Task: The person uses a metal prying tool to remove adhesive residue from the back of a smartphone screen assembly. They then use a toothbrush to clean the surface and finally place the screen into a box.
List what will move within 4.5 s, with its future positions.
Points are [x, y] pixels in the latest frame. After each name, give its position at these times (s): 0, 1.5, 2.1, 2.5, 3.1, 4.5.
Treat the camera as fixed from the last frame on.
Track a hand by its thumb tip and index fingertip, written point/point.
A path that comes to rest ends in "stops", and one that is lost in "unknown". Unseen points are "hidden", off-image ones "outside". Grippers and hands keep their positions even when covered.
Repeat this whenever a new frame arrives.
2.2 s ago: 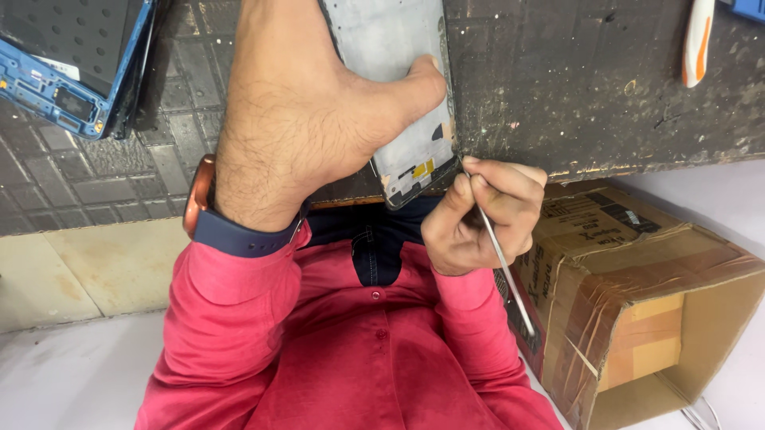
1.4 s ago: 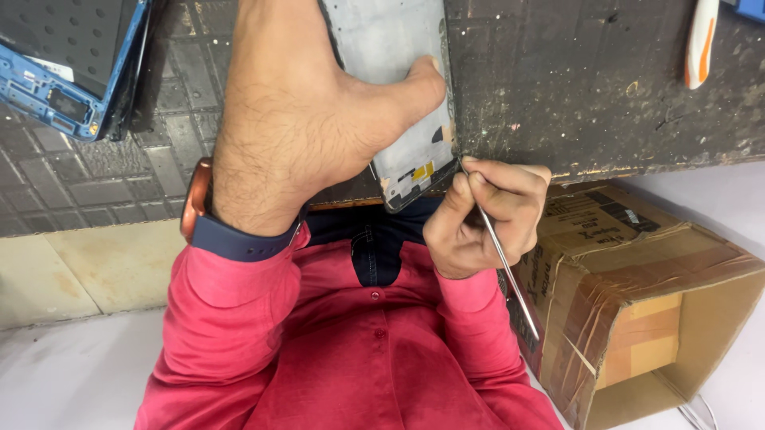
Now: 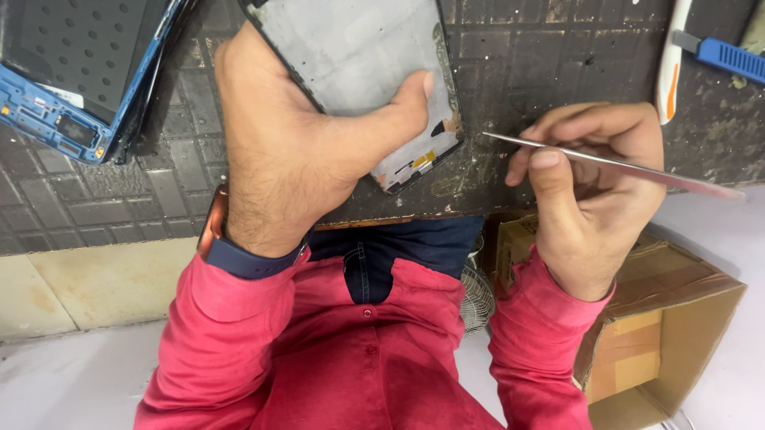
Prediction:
metal tweezers (prying tool): [607, 164] [592, 170] [575, 161] [572, 164] [568, 177] [571, 182]
left hand: [412, 91]/[383, 34] [416, 90]/[385, 18] [417, 91]/[384, 21] [419, 97]/[375, 24] [417, 101]/[382, 28] [411, 100]/[384, 37]
right hand: [540, 143]/[562, 142] [551, 170]/[556, 155] [550, 150]/[566, 148] [543, 148]/[550, 157] [534, 154]/[544, 158] [518, 168]/[523, 173]

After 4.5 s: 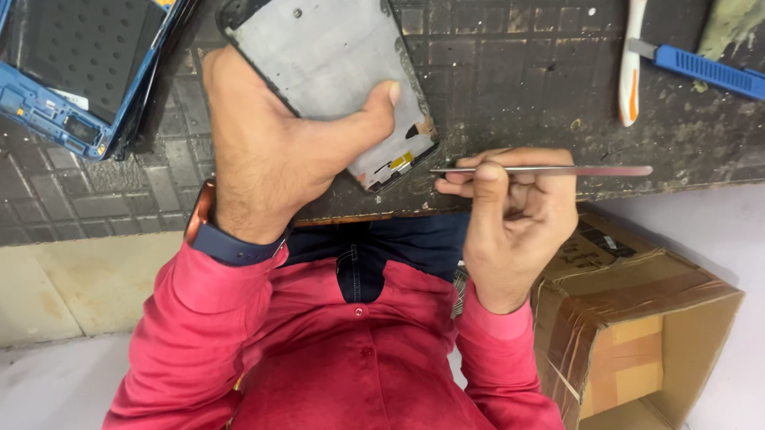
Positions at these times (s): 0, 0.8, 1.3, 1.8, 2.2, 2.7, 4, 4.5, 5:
metal tweezers (prying tool): [540, 171] [542, 164] [524, 175] [588, 172] [550, 166] [549, 165] [548, 158] stops
left hand: [383, 93]/[355, 35] [387, 92]/[350, 37] [393, 81]/[347, 35] [392, 89]/[362, 37] [389, 92]/[359, 39] stops
right hand: [491, 159]/[497, 164] [485, 150]/[493, 154] [449, 164]/[441, 174] [547, 159]/[526, 148] [516, 154]/[517, 154] [514, 152]/[515, 154] [517, 146]/[527, 150] [520, 146]/[529, 154] [519, 145]/[531, 147]

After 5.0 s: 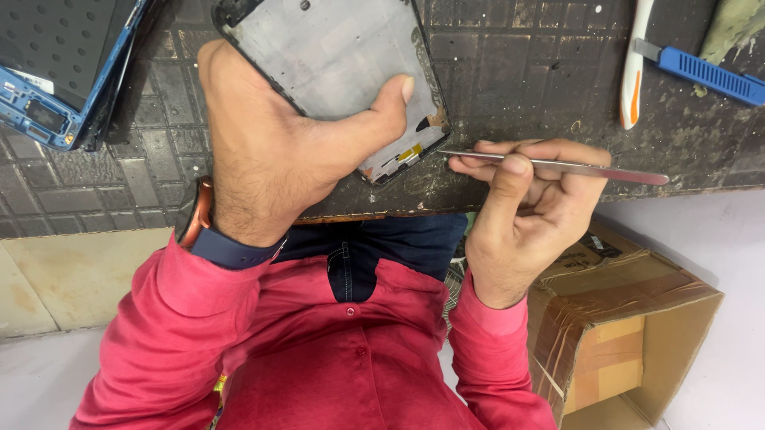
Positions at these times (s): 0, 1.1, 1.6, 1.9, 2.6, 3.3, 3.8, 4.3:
grey smartphone screen assembly: [338, 60] [345, 61] [349, 64] [344, 59] [344, 62] [346, 63] [364, 77] [373, 75]
metal tweezers (prying tool): [551, 165] [553, 164] [507, 167] [553, 164] [549, 154] [571, 194] [499, 247] [479, 248]
left hand: [388, 97]/[348, 45] [396, 97]/[370, 51] [394, 100]/[370, 38] [392, 95]/[369, 45] [398, 98]/[363, 46] [398, 94]/[367, 40] [388, 81]/[366, 35] [392, 76]/[355, 20]
right hand: [518, 150]/[530, 153] [517, 153]/[521, 159] [473, 160]/[483, 162] [514, 151]/[522, 155] [504, 143]/[512, 148] [543, 192]/[541, 183] [474, 214]/[501, 221] [462, 214]/[484, 226]

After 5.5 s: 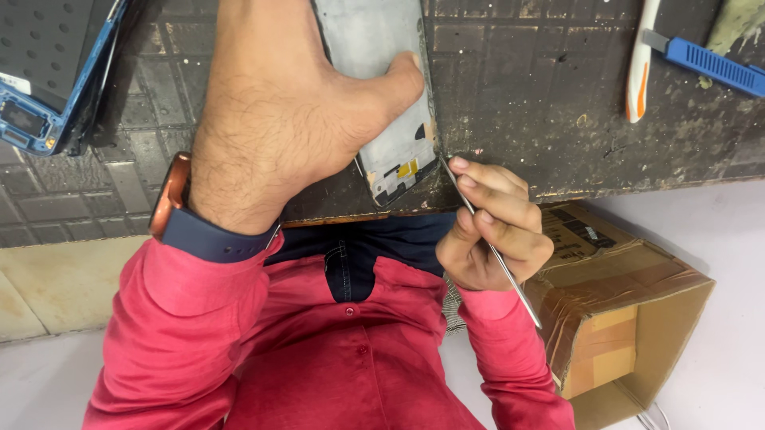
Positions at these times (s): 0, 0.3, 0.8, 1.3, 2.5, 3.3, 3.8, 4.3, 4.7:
metal tweezers (prying tool): [489, 240] [491, 240] [461, 230] [469, 234] [495, 240] [491, 246] [494, 244] [489, 249] [488, 248]
right hand: [459, 205]/[480, 206] [462, 209]/[485, 207] [443, 188]/[461, 211] [445, 195]/[464, 211] [462, 201]/[491, 211] [458, 200]/[488, 213] [462, 203]/[492, 216] stops

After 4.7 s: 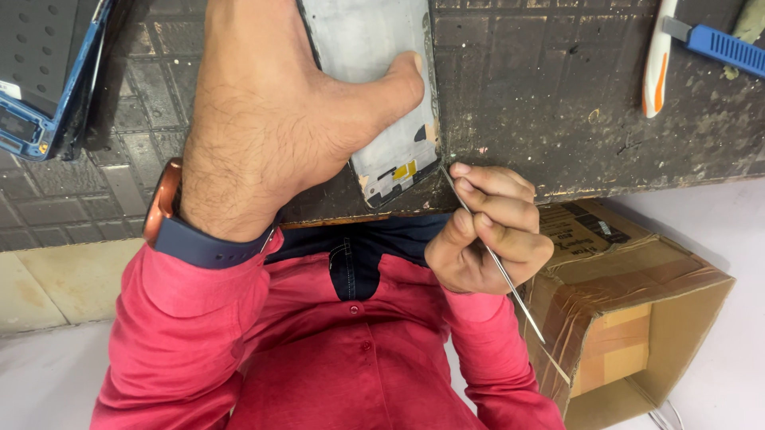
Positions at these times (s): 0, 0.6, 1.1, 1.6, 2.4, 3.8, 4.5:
grey smartphone screen assembly: [375, 63] [359, 58] [301, 74] [304, 94] [315, 101] [262, 77] [271, 95]
metal tweezers (prying tool): [491, 252] [599, 158] outside stops
white and orange toothbrush: [667, 12] [667, 12] outside outside outside [459, 235] [443, 249]
left hand: [383, 69]/outside [384, 65]/[354, 12] [350, 98]/[354, 22] [339, 145]/[401, 15] outside/[402, 25] outside/[342, 50] outside/[367, 53]
right hand: [460, 208]/[492, 218] [529, 136]/[551, 136] outside outside outside [460, 213]/[457, 201] [446, 229]/[446, 200]

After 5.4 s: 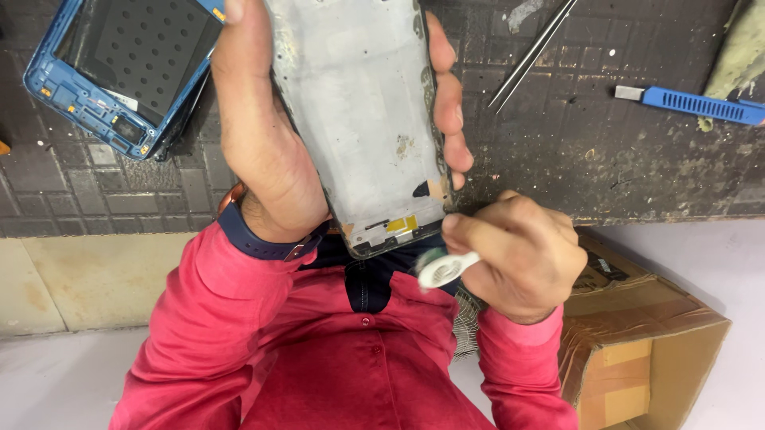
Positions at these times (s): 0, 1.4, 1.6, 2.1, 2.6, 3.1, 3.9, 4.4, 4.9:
grey smartphone screen assembly: [359, 107] [355, 113] [369, 119] [382, 120] [400, 123] [398, 139] [401, 163] [399, 180] [409, 176]
metal tweezers (prying tool): [546, 36] [546, 36] [565, 1] [547, 24] [548, 42] stops
white and orange toothbrush: [490, 251] [704, 22] [704, 22] [704, 22] [704, 22] [665, 23] outside [611, 97] [544, 191]
left hand: [204, 0]/[416, 88] outside/[445, 59] [331, 43]/[460, 67] [371, 96]/[459, 42] [401, 102]/[465, 54] [399, 106]/[471, 64] [215, 14]/[485, 104] [215, 38]/[488, 99] [264, 5]/[500, 82]
right hand: [441, 222]/[456, 218] [535, 67]/[586, 39] [529, 56]/[562, 23] [539, 84]/[563, 50] [461, 220]/[493, 123] [632, 92]/[676, 71] [725, 150]/[707, 123] [538, 214]/[560, 226] [571, 182]/[564, 197]

